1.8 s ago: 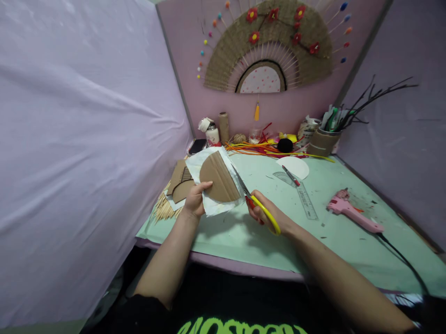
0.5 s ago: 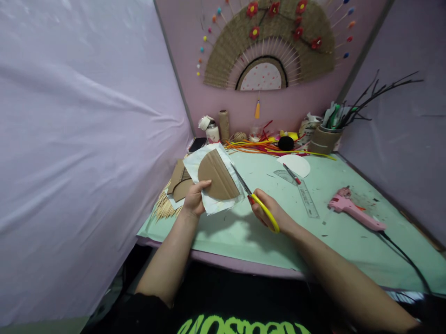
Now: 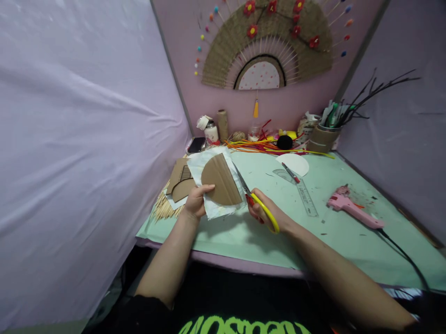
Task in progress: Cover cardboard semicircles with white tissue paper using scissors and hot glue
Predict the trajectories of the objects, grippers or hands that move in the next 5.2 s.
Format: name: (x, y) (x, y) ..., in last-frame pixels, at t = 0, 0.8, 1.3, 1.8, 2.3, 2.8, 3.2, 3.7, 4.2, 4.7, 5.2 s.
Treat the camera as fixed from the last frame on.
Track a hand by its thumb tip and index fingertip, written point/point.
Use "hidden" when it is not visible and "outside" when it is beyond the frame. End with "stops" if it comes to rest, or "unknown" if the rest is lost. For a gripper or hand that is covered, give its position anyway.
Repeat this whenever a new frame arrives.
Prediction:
cardboard semicircle with white tissue paper: (220, 180) (222, 180) (224, 180) (222, 180) (229, 185) (228, 185) (228, 186) (228, 187) (226, 186) (227, 192) (222, 193)
left hand: (214, 186)/(217, 175) (217, 186)/(219, 175) (219, 186)/(221, 175) (218, 186)/(220, 174) (224, 189)/(225, 179) (223, 190)/(225, 181) (224, 192)/(225, 183) (224, 192)/(225, 184) (222, 191)/(222, 183) (222, 197)/(223, 187) (219, 199)/(221, 188)

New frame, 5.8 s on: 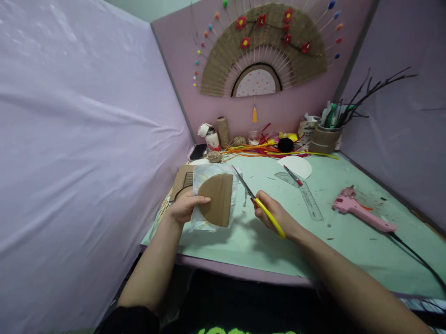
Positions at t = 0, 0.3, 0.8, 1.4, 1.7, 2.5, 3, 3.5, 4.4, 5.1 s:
cardboard semicircle with white tissue paper: (216, 199) (213, 199) (207, 201) (206, 207) (203, 208) (200, 211) (203, 213) (201, 214) (212, 177) (210, 163)
yellow and red handled scissors: (256, 199) (255, 201) (256, 204) (255, 206) (257, 209) (254, 211) (253, 212) (254, 212) (255, 198) (257, 197)
left hand: (211, 200)/(214, 190) (207, 199)/(211, 190) (199, 201)/(203, 194) (198, 205)/(205, 197) (196, 206)/(204, 197) (192, 209)/(204, 197) (195, 212)/(207, 201) (195, 210)/(206, 199) (209, 181)/(208, 174) (208, 166)/(212, 153)
right hand: (249, 210)/(260, 208) (249, 211)/(260, 208) (251, 217)/(261, 211) (249, 219)/(260, 212) (251, 221)/(262, 212) (252, 226)/(261, 215) (250, 228)/(259, 216) (247, 224)/(262, 216) (250, 199)/(261, 213) (267, 204)/(257, 211)

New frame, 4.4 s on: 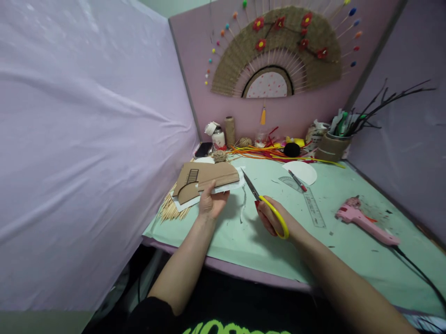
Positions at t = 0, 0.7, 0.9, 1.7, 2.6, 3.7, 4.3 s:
cardboard semicircle with white tissue paper: (218, 175) (219, 160) (223, 153) (228, 161) (225, 163) (218, 162) (221, 168)
yellow and red handled scissors: (261, 199) (263, 198) (266, 196) (269, 195) (269, 196) (267, 198) (267, 199)
left hand: (215, 179)/(214, 172) (216, 164)/(220, 151) (222, 158)/(229, 143) (224, 167)/(227, 150) (221, 168)/(225, 153) (214, 168)/(217, 151) (217, 173)/(222, 156)
right hand: (256, 199)/(265, 214) (274, 205)/(261, 212) (278, 206)/(260, 211) (274, 203)/(265, 208) (274, 205)/(264, 207) (266, 204)/(267, 209) (271, 209)/(265, 210)

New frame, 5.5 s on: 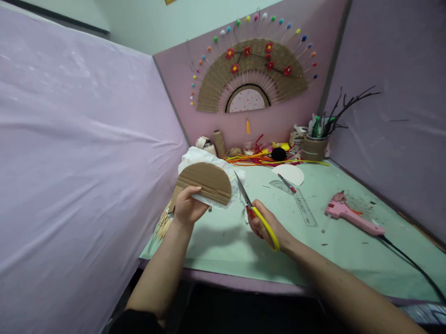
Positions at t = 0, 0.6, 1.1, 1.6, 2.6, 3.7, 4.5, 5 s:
cardboard semicircle with white tissue paper: (206, 182) (207, 185) (202, 182) (205, 188) (200, 185) (203, 191) (201, 190) (204, 193)
right hand: (252, 218)/(254, 218) (251, 215)/(255, 218) (246, 217)/(255, 217) (253, 223)/(252, 220) (245, 223)/(253, 220) stops

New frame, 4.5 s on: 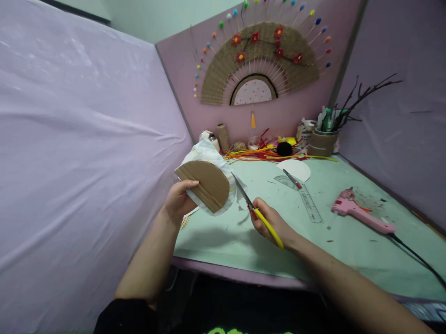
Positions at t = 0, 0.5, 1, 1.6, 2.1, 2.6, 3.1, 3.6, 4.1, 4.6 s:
cardboard semicircle with white tissue paper: (205, 184) (207, 187) (205, 184) (208, 189) (207, 188) (209, 191) (210, 192) (209, 192) (211, 196) (211, 196)
left hand: (198, 182)/(208, 168) (202, 184)/(208, 168) (199, 183)/(206, 166) (202, 186)/(208, 168) (201, 185)/(207, 168) (203, 188)/(211, 177) (204, 189)/(211, 179) (204, 189)/(209, 179) (206, 192)/(211, 181) (206, 192)/(211, 182)

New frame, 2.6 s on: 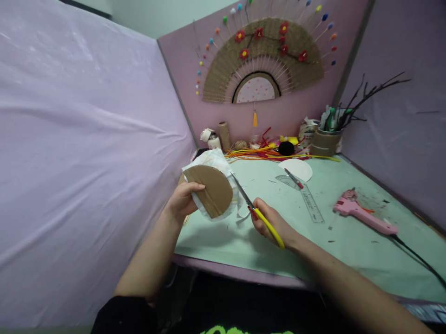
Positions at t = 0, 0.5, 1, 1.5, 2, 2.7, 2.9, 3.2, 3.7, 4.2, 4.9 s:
cardboard semicircle with white tissue paper: (210, 189) (211, 190) (211, 191) (213, 194) (212, 194) (213, 199) (213, 200) (212, 199) (211, 196) (213, 201) (209, 200)
left hand: (205, 186)/(212, 175) (206, 187)/(213, 177) (205, 187)/(211, 177) (208, 190)/(213, 180) (208, 191)/(213, 180) (208, 196)/(213, 187) (209, 197)/(214, 188) (208, 193)/(212, 186) (206, 185)/(212, 176) (209, 190)/(216, 182) (206, 190)/(211, 184)

